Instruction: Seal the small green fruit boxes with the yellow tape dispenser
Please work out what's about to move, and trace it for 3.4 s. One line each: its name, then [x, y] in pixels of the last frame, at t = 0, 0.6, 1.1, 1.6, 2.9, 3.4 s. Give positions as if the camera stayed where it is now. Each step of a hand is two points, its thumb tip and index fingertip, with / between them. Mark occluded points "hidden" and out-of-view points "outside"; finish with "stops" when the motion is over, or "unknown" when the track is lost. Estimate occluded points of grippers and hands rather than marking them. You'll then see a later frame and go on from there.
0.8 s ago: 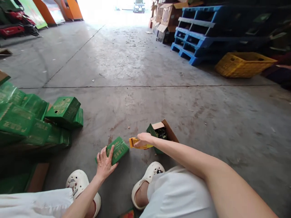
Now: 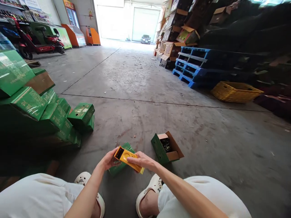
yellow tape dispenser: [128, 159] [129, 172] [130, 171] [129, 169] [134, 179] [126, 166]
small green fruit box: [121, 161] [121, 161] [121, 161] [121, 156] [122, 154] [118, 150]
left hand: [119, 146]/[122, 151] [116, 149]/[115, 151] [118, 142]/[118, 144] [118, 146]/[119, 147] [116, 168]/[118, 148] [113, 159]/[114, 145]
right hand: [126, 158]/[132, 165] [126, 169]/[129, 177] [127, 169]/[131, 176] [125, 165]/[129, 173] [132, 176]/[136, 185] [122, 162]/[125, 170]

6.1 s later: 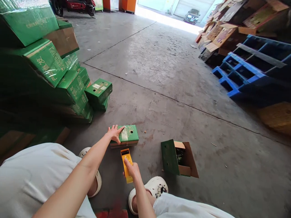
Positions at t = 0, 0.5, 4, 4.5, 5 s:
yellow tape dispenser: [127, 164] [127, 147] [141, 163] [143, 159] [137, 151]
small green fruit box: [124, 136] [124, 128] [125, 137] [125, 136] hidden
left hand: [118, 145]/[124, 127] [119, 125]/[120, 117] [131, 143]/[126, 129] [127, 148]/[129, 129] unknown
right hand: [126, 158]/[124, 166] [125, 143]/[124, 151] [140, 157]/[138, 167] [142, 154]/[139, 163] [137, 147]/[134, 155]

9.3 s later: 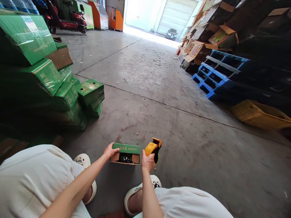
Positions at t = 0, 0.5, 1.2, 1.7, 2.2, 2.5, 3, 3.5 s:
yellow tape dispenser: [153, 150] [142, 145] [143, 145] [147, 141] [142, 145] [150, 145] [136, 139] [133, 142]
small green fruit box: [126, 154] [124, 153] [127, 152] [127, 154] [123, 154] [124, 154] [116, 152] [113, 151]
left hand: [120, 150]/[115, 143] [122, 153]/[116, 139] [129, 159]/[126, 144] [128, 155]/[127, 144] [128, 165]/[131, 145] [123, 163]/[129, 146] [119, 161]/[124, 143] [120, 161]/[124, 143]
right hand: [144, 151]/[148, 154] [136, 150]/[141, 149] [136, 149]/[140, 149] [139, 145]/[143, 146] [136, 149]/[140, 149] [142, 146]/[145, 149] [128, 145]/[133, 145] [126, 147]/[131, 147]

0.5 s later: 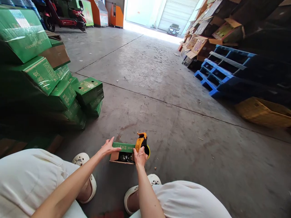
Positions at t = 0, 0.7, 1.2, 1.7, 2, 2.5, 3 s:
yellow tape dispenser: [142, 144] [143, 144] [147, 140] [142, 144] [150, 145] [135, 138] [132, 141]
small green fruit box: [123, 153] [126, 151] [126, 153] [122, 153] [123, 153] [115, 151] [113, 150]
left hand: [121, 152]/[116, 138] [128, 158]/[126, 143] [127, 154]/[126, 143] [127, 164]/[131, 144] [123, 162]/[129, 145] [118, 160]/[124, 142] [119, 159]/[124, 142]
right hand: [135, 149]/[140, 148] [135, 148]/[140, 148] [139, 144]/[143, 145] [135, 148]/[139, 148] [142, 146]/[145, 148] [127, 144]/[133, 144] [126, 146]/[131, 146]

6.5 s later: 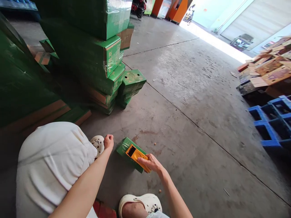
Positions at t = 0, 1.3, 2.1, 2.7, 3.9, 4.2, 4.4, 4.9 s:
yellow tape dispenser: [138, 157] [139, 159] [148, 168] [147, 166] [162, 179] [160, 177] [160, 178] [183, 201]
small green fruit box: [130, 153] [135, 158] stops
left hand: [112, 136]/[113, 137] [120, 161]/[132, 142] [121, 160]/[133, 143] [123, 163]/[136, 145] [128, 163]/[140, 149] [128, 164]/[141, 149] [135, 172]/[148, 155] [135, 171]/[148, 157]
right hand: [137, 159]/[143, 164] [138, 159]/[144, 164] [148, 170]/[153, 176] [144, 166]/[148, 172] [157, 179]/[167, 185] [155, 176]/[163, 183] [156, 176]/[164, 184] [176, 199]/[189, 207]

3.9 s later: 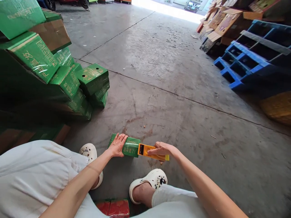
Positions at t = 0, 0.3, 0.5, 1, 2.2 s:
yellow tape dispenser: [152, 152] [150, 151] [150, 152] [170, 160] hidden
left hand: [122, 154]/[129, 137] [123, 155]/[130, 136] [132, 158]/[138, 138] stops
right hand: [148, 153]/[158, 154] [146, 152]/[153, 154] [146, 152]/[154, 155] [163, 162]/[175, 162] unknown

